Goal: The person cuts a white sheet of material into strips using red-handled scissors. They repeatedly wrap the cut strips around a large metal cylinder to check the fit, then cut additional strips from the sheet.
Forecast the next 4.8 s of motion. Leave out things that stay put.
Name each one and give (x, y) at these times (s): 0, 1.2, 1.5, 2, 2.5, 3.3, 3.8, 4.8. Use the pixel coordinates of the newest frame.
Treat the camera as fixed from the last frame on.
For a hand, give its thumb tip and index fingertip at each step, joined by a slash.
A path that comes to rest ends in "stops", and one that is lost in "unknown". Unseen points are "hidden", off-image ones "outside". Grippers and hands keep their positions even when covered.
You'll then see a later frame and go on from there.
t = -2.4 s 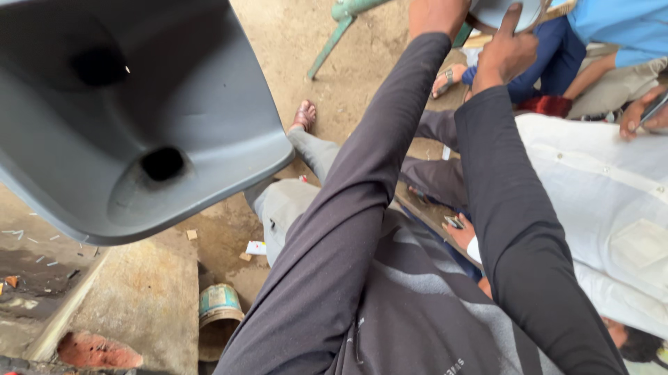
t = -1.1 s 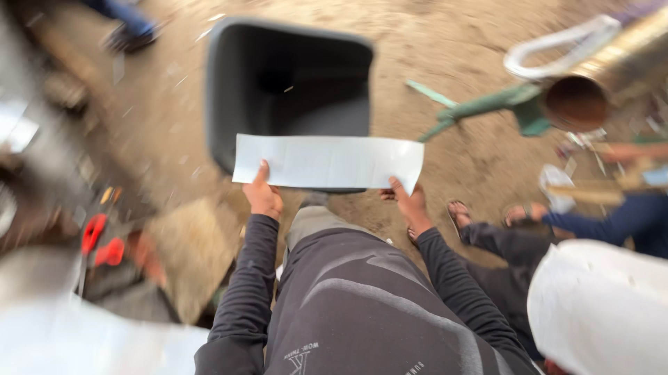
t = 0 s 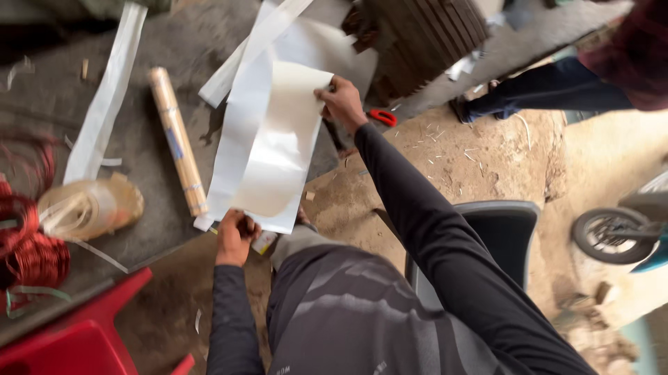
wide white plastic strip: (282, 141) (277, 162) (279, 143) (280, 97) (245, 45) (250, 118) (264, 108) (227, 140)
red-handled scissors: (374, 115) (370, 125) (377, 142) (349, 91) outside (288, 111) (241, 44) (335, 186)
left hand: (239, 212)/(244, 216) (268, 211)/(269, 215) (261, 190)/(266, 183) (303, 121)/(290, 107) (293, 175)/(287, 170) (239, 117)/(235, 112) (230, 180)/(225, 176) (288, 185)/(291, 186)
right hand: (316, 89)/(322, 91) (374, 136)/(381, 126) (382, 144)/(375, 145) (353, 96)/(328, 119) (263, 19)/(261, 24) (300, 141)/(289, 135) (265, 56)/(259, 45) (341, 194)/(350, 207)

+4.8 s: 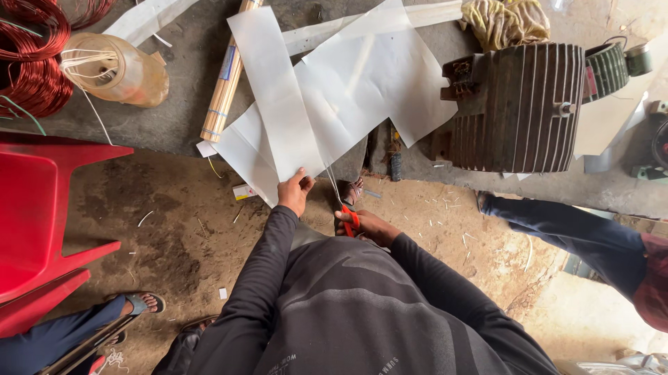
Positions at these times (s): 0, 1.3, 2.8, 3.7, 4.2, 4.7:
wide white plastic strip: (277, 94) (275, 78) (291, 116) (312, 150) (321, 150) (325, 90)
red-handled scissors: (340, 203) (346, 152) (349, 140) (343, 108) (359, 75) (360, 114)
left hand: (301, 169)/(303, 171) (308, 171)/(305, 162) (311, 185)/(308, 179) (301, 194)/(307, 196) (289, 197)/(292, 194) (278, 102)/(331, 102)
right hand: (340, 213)/(340, 227) (330, 175)/(341, 176) (339, 159)/(350, 164) (325, 122)/(330, 131) (358, 97)/(344, 93) (356, 133)/(354, 110)

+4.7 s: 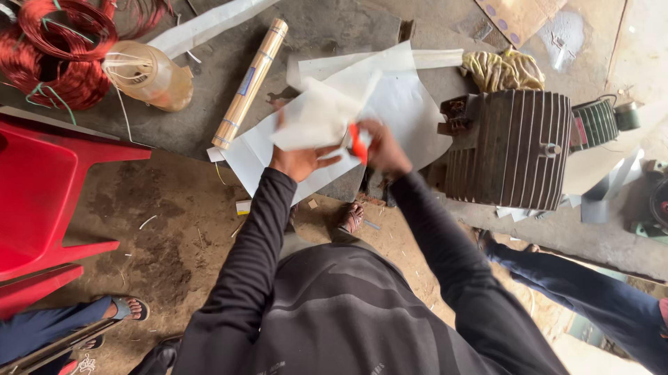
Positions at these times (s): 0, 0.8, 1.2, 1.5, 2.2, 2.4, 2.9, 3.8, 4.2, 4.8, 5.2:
wide white plastic strip: (324, 109) (317, 122) (303, 125) (311, 132) (318, 136) (319, 137) (322, 139) (326, 136) (328, 130) stops
red-handled scissors: (355, 135) (352, 147) (346, 199) (353, 228) (350, 218) (351, 217) (350, 219) (350, 215) (349, 212) stops
left hand: (278, 113)/(327, 119) (302, 189)/(310, 190) (314, 190)/(315, 191) (329, 190)/(325, 187) (336, 193)/(332, 190) (336, 193)/(333, 191) (337, 194)/(334, 191) (321, 184)/(305, 187) (317, 185)/(300, 167) (329, 189)/(322, 169) (329, 191)/(322, 171)
right hand: (350, 153)/(350, 132) (337, 165)/(338, 166) (339, 210)/(340, 223) (350, 239)/(349, 247) (346, 225)/(347, 242) (345, 226)/(349, 242) (344, 227)/(347, 244) (343, 222)/(350, 240) (343, 219)/(350, 235) (345, 213)/(348, 231) (342, 216)/(347, 231)

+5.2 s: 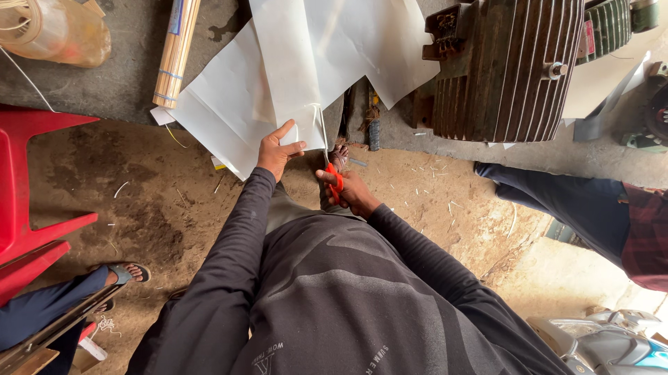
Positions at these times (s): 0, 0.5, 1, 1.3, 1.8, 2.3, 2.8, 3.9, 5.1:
wide white plastic strip: (288, 65) (285, 63) (284, 60) (284, 63) (287, 69) (293, 71) (295, 75) (296, 88) (293, 94)
red-handled scissors: (328, 162) (325, 156) (325, 153) (323, 152) (323, 151) (323, 142) (323, 141) (323, 141) (320, 125)
left hand: (303, 144)/(293, 120) (301, 144)/(290, 120) (298, 142)/(289, 117) (299, 144)/(290, 119) (300, 149)/(291, 122) (299, 154)/(293, 126) (299, 158)/(293, 129) (296, 171)/(292, 142) (291, 176)/(289, 145)
right hand: (322, 173)/(329, 187) (318, 164)/(327, 181) (317, 159)/(325, 178) (316, 160)/(324, 178) (314, 159)/(322, 177) (315, 150)/(319, 170) (314, 150)/(318, 169) (312, 148)/(315, 166) (310, 131)/(316, 153)

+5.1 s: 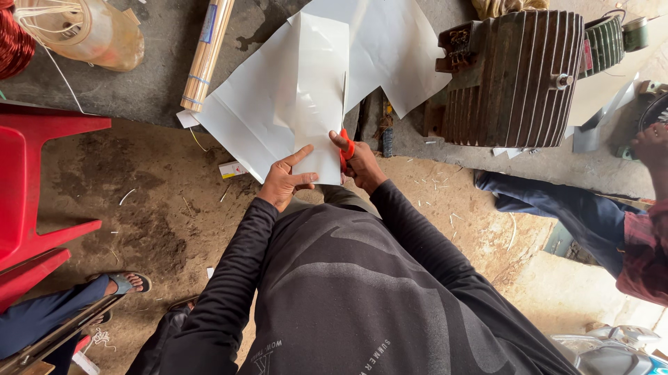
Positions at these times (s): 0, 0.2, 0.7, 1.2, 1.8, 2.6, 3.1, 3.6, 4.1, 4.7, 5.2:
wide white plastic strip: (319, 99) (321, 100) (318, 103) (319, 110) (323, 113) (322, 115) (321, 113) (323, 114) (320, 106) (304, 90) (295, 94)
red-handled scissors: (343, 129) (345, 128) (342, 124) (344, 115) (348, 109) (350, 99) (351, 90) (357, 80) (358, 64) (385, 55) (379, 75)
thin white plastic offcut: hidden hidden hidden hidden hidden hidden hidden hidden (346, 131) (366, 87) (369, 87)
left hand: (316, 176)/(312, 147) (316, 178)/(313, 148) (313, 183)/(310, 153) (309, 187)/(307, 157) (309, 189)/(309, 160) (307, 192)/(307, 161) (306, 190)/(307, 159) (305, 189)/(306, 159) (307, 184)/(307, 152) (297, 163)/(295, 145) (298, 169)/(297, 158)
right hand: (335, 134)/(338, 156) (334, 133)/(337, 154) (331, 130)/(333, 152) (334, 120)/(336, 141) (336, 116)/(336, 134) (338, 102)/(341, 123) (339, 93)/(347, 115) (345, 81)/(353, 105) (344, 62)/(352, 86) (367, 74)/(383, 79) (371, 89)/(375, 87)

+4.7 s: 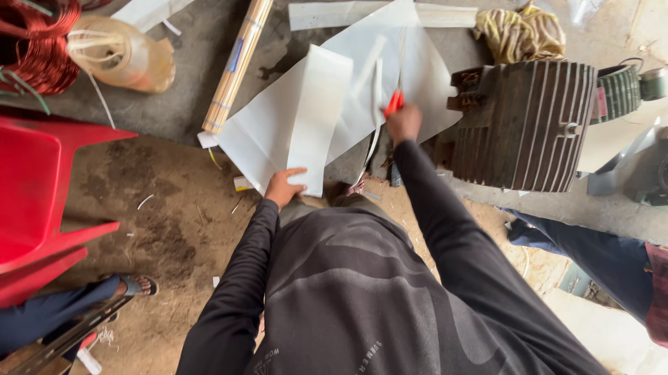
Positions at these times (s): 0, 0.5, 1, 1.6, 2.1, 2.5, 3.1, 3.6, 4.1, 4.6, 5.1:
wide white plastic strip: (317, 119) (309, 121) (301, 123) (314, 130) (337, 174) (334, 240) (317, 364) outside outside outside outside
red-handled scissors: (398, 90) (391, 107) (442, 30) (415, 110) (409, 104) (409, 104) hidden hidden hidden hidden hidden
thin white plastic offcut: (377, 120) (380, 119) (385, 38) (365, 39) (365, 39) (365, 39) hidden hidden hidden hidden hidden
left hand: (305, 187)/(305, 169) (306, 193)/(306, 181) (304, 195)/(300, 180) (312, 193)/(303, 173) (355, 224)/(336, 207) (355, 295)/(320, 283) (357, 342)/(349, 348) outside outside outside outside
right hand: (379, 106)/(394, 112) (382, 120)/(386, 118) (420, 48)/(427, 58) (408, 135)/(419, 126) (415, 126)/(414, 112) (323, 172)/(303, 189) outside outside outside outside outside

